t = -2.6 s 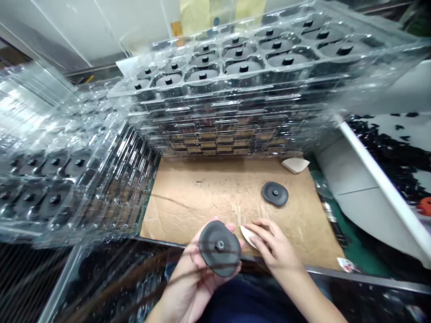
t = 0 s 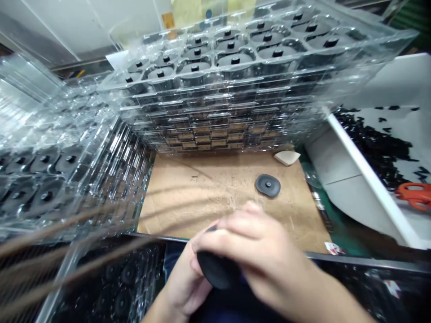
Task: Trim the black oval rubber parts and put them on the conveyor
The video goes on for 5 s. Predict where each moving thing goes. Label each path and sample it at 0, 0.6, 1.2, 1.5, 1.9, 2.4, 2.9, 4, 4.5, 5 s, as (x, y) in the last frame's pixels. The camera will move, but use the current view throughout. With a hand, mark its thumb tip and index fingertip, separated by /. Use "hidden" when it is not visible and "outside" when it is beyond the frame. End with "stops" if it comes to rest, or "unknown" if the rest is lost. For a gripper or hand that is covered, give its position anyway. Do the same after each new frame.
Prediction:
black oval rubber part: (218, 264) (204, 235) (206, 232) (202, 234) (205, 235) (211, 232) hidden (222, 273) (218, 275) (213, 277)
white wedge-shaped sponge: hidden (209, 221) (215, 214) (253, 269) (216, 224) (253, 251) hidden (214, 253) (229, 243) (197, 249)
left hand: (210, 260)/(227, 227) (202, 253)/(198, 213) (202, 252)/(192, 209) (201, 253)/(194, 210) (203, 251)/(196, 213) (212, 239)/(207, 209) unknown
right hand: (222, 250)/(199, 256) (230, 229)/(209, 217) (236, 236)/(219, 221) (253, 263)/(239, 257) (237, 237)/(216, 228) (250, 246)/(236, 235) (222, 244)/(202, 233) (248, 257)/(222, 247) (233, 242)/(211, 250) (207, 253)/(190, 256)

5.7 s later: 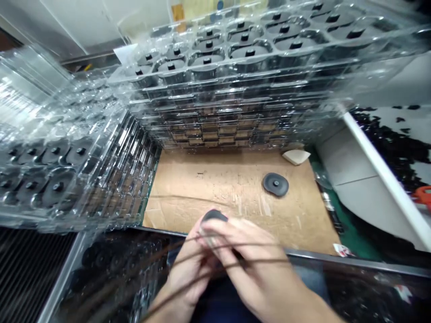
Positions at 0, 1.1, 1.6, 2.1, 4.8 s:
black oval rubber part: (214, 221) (232, 263) (210, 252) (208, 259) hidden
white wedge-shaped sponge: (211, 240) hidden (247, 209) hidden (217, 210)
left hand: (215, 232)/(214, 209) (233, 253)/(235, 235) (196, 261)/(209, 221) (206, 246)/(217, 223) outside
right hand: (226, 236)/(204, 226) (235, 247)/(212, 257) (247, 205)/(237, 199) (222, 242)/(196, 243) (217, 235)/(214, 239)

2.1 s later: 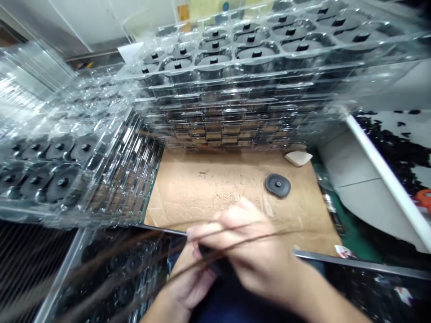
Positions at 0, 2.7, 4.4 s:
left hand: (211, 245)/(221, 223) outside (219, 239)/(216, 216)
right hand: (230, 240)/(203, 241) (219, 235)/(216, 239) (222, 252)/(219, 216)

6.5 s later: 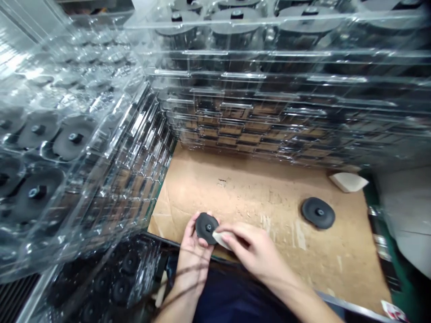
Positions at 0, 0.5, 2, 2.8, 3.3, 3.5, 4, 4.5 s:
black oval rubber part: (207, 228) (221, 249) (270, 294) (264, 291) (261, 300) (261, 302) (262, 290) (275, 289)
white wedge-shaped sponge: (224, 239) (261, 238) (282, 259) (281, 287) outside (279, 312) (288, 239) (314, 272)
left hand: (209, 237)/(197, 215) (217, 263)/(213, 229) (266, 314)/(251, 245) (262, 315)/(246, 252) outside/(244, 250) outside/(242, 251) (271, 321)/(241, 244) (280, 312)/(255, 248)
right hand: (225, 231)/(217, 232) (261, 250)/(248, 237) (284, 268)/(275, 250) (302, 307)/(276, 295) outside/(285, 312) outside/(285, 306) (300, 258)/(282, 245) (337, 307)/(312, 267)

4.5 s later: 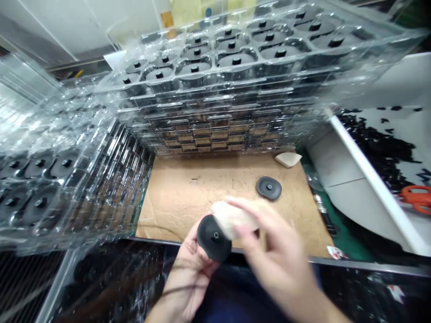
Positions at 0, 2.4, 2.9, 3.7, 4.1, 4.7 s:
black oval rubber part: (214, 238) hidden (203, 234) (213, 235) (217, 261) (195, 237)
white wedge-shaped sponge: (233, 218) (184, 244) (241, 222) (203, 237) (226, 228) (242, 222)
right hand: (237, 230)/(224, 211) (222, 251)/(195, 242) (239, 225)/(229, 214) (227, 255)/(202, 248) (227, 241)/(204, 241) (245, 225)/(239, 216)

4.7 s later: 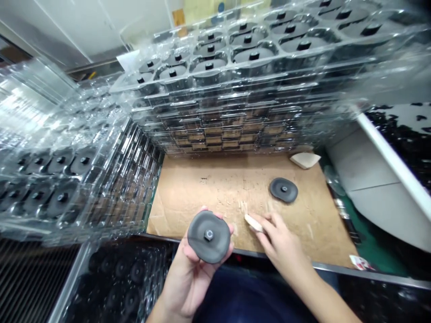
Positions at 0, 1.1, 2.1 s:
black oval rubber part: (209, 237) (207, 249) (207, 241)
white wedge-shaped sponge: (254, 223) (222, 273) (251, 237)
left hand: (190, 243)/(202, 212) (207, 265)/(200, 219) (213, 253)/(200, 213)
right hand: (258, 226)/(251, 217) (238, 263)/(220, 254) (254, 230)/(247, 226)

